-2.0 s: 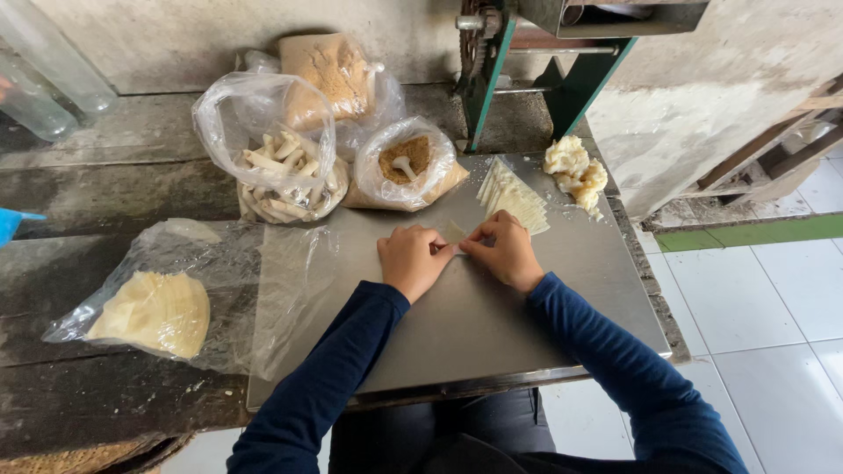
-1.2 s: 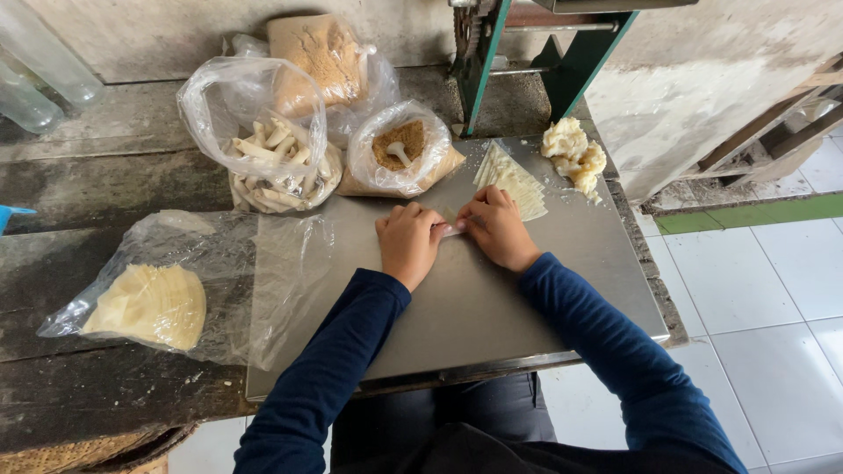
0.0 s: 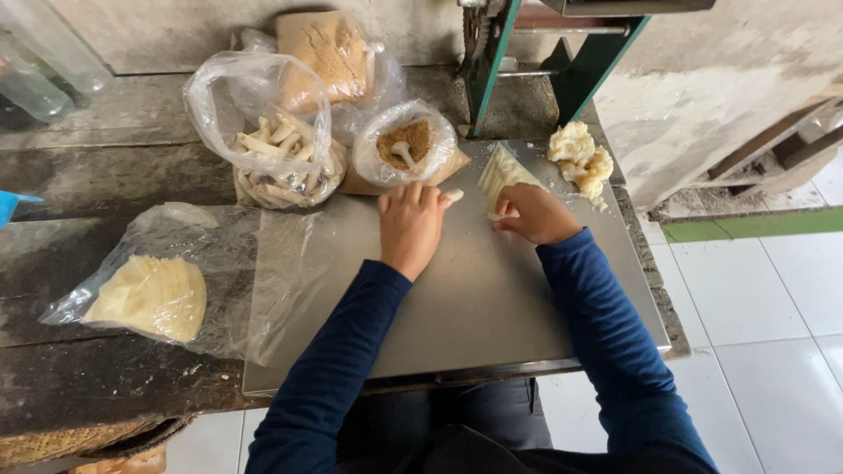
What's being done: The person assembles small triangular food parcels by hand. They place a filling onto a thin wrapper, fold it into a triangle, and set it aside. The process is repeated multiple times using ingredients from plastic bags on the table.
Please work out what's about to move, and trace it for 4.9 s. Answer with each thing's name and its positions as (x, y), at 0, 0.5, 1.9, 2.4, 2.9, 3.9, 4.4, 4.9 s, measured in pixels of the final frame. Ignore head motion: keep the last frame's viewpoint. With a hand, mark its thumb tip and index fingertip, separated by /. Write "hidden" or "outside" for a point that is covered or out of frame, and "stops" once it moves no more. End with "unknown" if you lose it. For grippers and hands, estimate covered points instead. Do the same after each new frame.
small plastic spoon: (403, 154) (403, 154) (403, 154) (388, 148) (396, 140) (461, 228) (455, 247) (471, 203)
thin triangular pastry wrapper: (502, 195) (524, 177) (448, 231) (450, 235) stops
left hand: (450, 199)/(435, 197) (359, 139)/(345, 121) (423, 218)/(417, 222) (429, 235)/(417, 223) (426, 237)/(418, 221) (427, 242)/(422, 222) (428, 243)/(424, 222) (434, 240)/(424, 223)
right hand: (497, 225)/(504, 212) (533, 163)/(534, 157) (447, 209)/(443, 203) (405, 168)/(394, 152) (409, 118)/(406, 119) (500, 210)/(488, 214) (485, 260)/(479, 252) (499, 223)/(495, 216)

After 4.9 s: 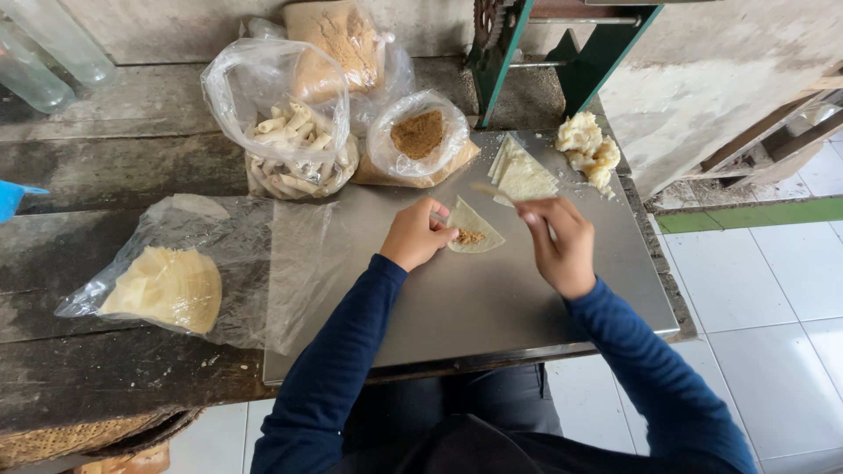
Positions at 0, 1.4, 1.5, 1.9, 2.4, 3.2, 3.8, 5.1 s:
small plastic spoon: (495, 194) (416, 142) stops
thin triangular pastry wrapper: (472, 230) (467, 221) (467, 222) (469, 218) (466, 223) (465, 221) (466, 222) (418, 130)
left hand: (455, 232)/(445, 216) (461, 228)/(455, 217) (460, 227)/(454, 220) (464, 243)/(461, 238) (463, 225)/(452, 222) (464, 224)/(458, 223) (466, 228)/(457, 220) (408, 142)/(397, 143)
right hand: (527, 213)/(523, 206) (477, 242)/(478, 225) (477, 244)/(471, 230) (471, 256)/(470, 236) (469, 227)/(477, 220) (474, 226)/(480, 218) (473, 223)/(477, 213) (516, 190)/(519, 186)

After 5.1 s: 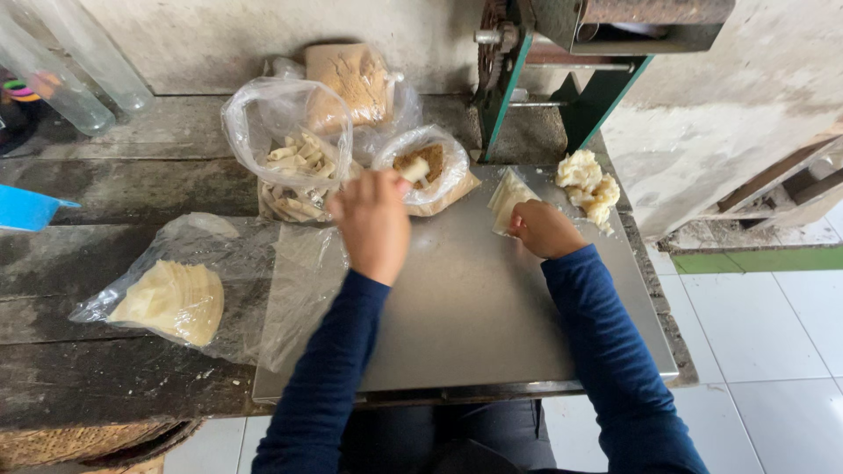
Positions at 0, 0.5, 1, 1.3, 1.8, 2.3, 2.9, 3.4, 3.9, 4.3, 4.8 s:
small plastic spoon: (418, 180) (418, 180) (418, 180) (418, 180) (418, 180) (418, 180) (418, 180) (407, 166) (419, 165) (442, 163) (480, 278)
thin triangular pastry wrapper: (508, 208) (530, 180) (472, 266) (472, 264) (468, 264) (472, 273) (471, 278) (466, 275) (466, 280) stops
left hand: (404, 182)/(394, 182) (434, 220)/(431, 208) (462, 258)/(455, 250) (452, 255)/(452, 248) (448, 255)/(448, 247) (453, 271)/(441, 249) (449, 266)/(435, 263) (445, 273)/(439, 267) (436, 270)/(436, 261) (442, 282)/(437, 267) (440, 284)/(437, 268)
right hand: (513, 228)/(516, 224) (542, 173)/(541, 168) (523, 222)/(516, 210) (533, 213)/(533, 200) (533, 209)/(528, 202) (542, 195)/(543, 186) (463, 191)/(451, 167) (407, 161)/(403, 155) (425, 145)/(426, 148) (479, 150)/(469, 155) (509, 280)/(503, 277)

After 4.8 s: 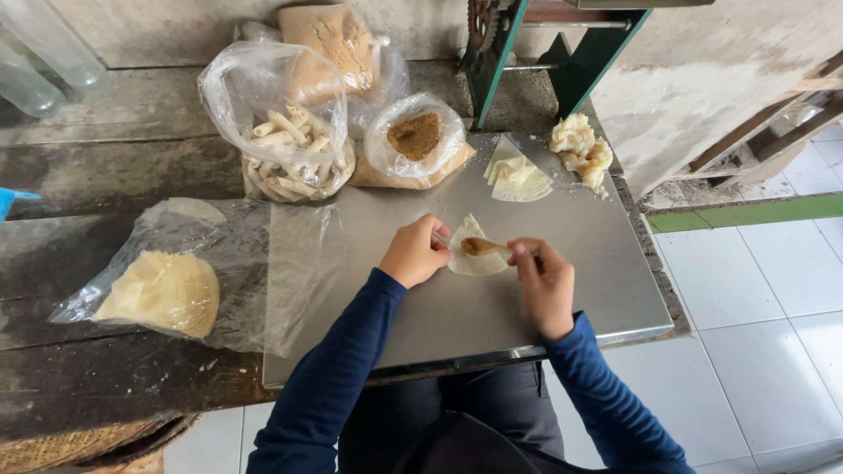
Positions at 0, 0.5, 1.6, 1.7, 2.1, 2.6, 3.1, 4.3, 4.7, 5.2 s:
small plastic spoon: (485, 246) (505, 205) (487, 211) (493, 235) (484, 260) (491, 211) (423, 143) stops
left hand: (446, 255)/(442, 238) (447, 253)/(443, 238) (449, 252)/(443, 234) (448, 252)/(443, 234) (450, 253)/(445, 235) (454, 251)/(443, 234) (457, 252)/(454, 238) (463, 260)/(460, 254) (464, 247)/(458, 242) (468, 250)/(457, 249)
right hand: (520, 246)/(513, 244) (536, 214)/(534, 214) (531, 196)/(520, 201) (538, 222)/(525, 227) (517, 276)/(516, 268) (522, 240)/(522, 235) (473, 207)/(472, 185) (470, 278)/(472, 255) (471, 250)/(480, 245) (474, 250)/(481, 245)

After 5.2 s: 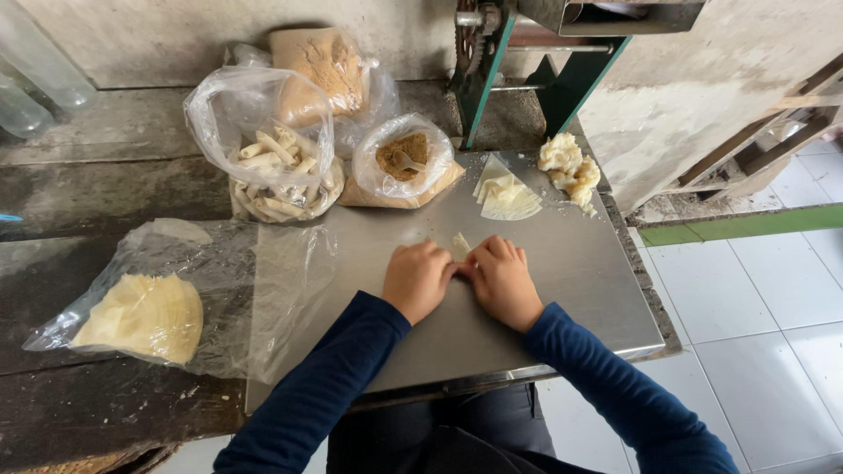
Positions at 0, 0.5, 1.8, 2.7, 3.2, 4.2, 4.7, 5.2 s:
thin triangular pastry wrapper: (460, 257) (459, 256) (467, 235) hidden hidden hidden hidden hidden
thin triangular pastry wrapper: hidden hidden (496, 189) (508, 189) (499, 185) (560, 147) (516, 191) (470, 238)
left hand: (457, 269)/(446, 268) (456, 265)/(451, 265) (461, 227)/(448, 226) (498, 204)/(491, 200) (476, 213)/(478, 202) (497, 213)/(504, 199) (429, 216)/(434, 225) (448, 242)/(438, 237)
right hand: (463, 269)/(471, 264) (471, 268)/(472, 259) (498, 174)/(506, 171) (546, 190)/(524, 178) (505, 217)/(505, 204) (578, 137)/(573, 134) (466, 234)/(460, 229) (457, 185)/(457, 169)

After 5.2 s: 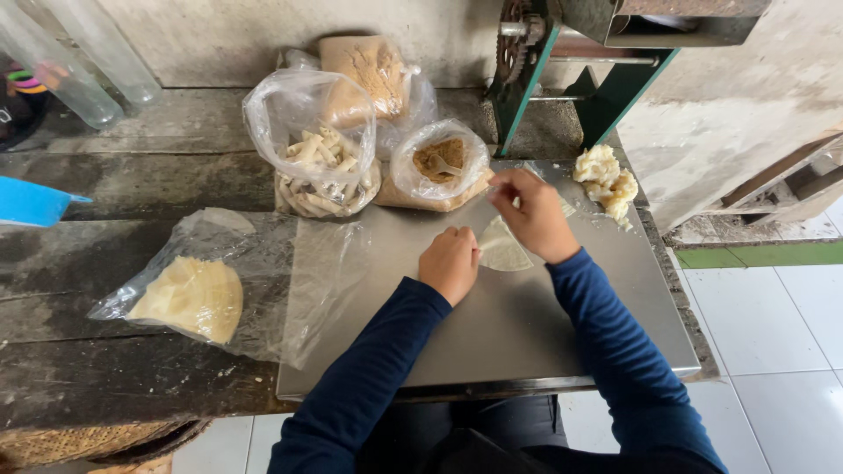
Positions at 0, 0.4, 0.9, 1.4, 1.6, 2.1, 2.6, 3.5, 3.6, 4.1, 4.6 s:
small plastic spoon: (447, 167) (429, 166) (444, 162) (480, 173) (498, 231) (498, 258) (507, 266) (484, 167) (455, 158) (427, 175) (427, 175)
thin triangular pastry wrapper: (502, 249) (487, 259) (492, 254) (494, 258) (496, 260) (493, 257) (495, 258) (496, 260) (497, 260) (497, 258) (492, 251)
right hand: (493, 197)/(494, 181) (434, 161)/(437, 153) (463, 143)/(456, 146) (524, 163)/(511, 164) (541, 214)/(527, 215) (528, 264)/(521, 258) (545, 277)/(536, 271) (518, 186)/(507, 174) (480, 172)/(476, 160) (523, 267)/(534, 263) (508, 265)/(511, 255)

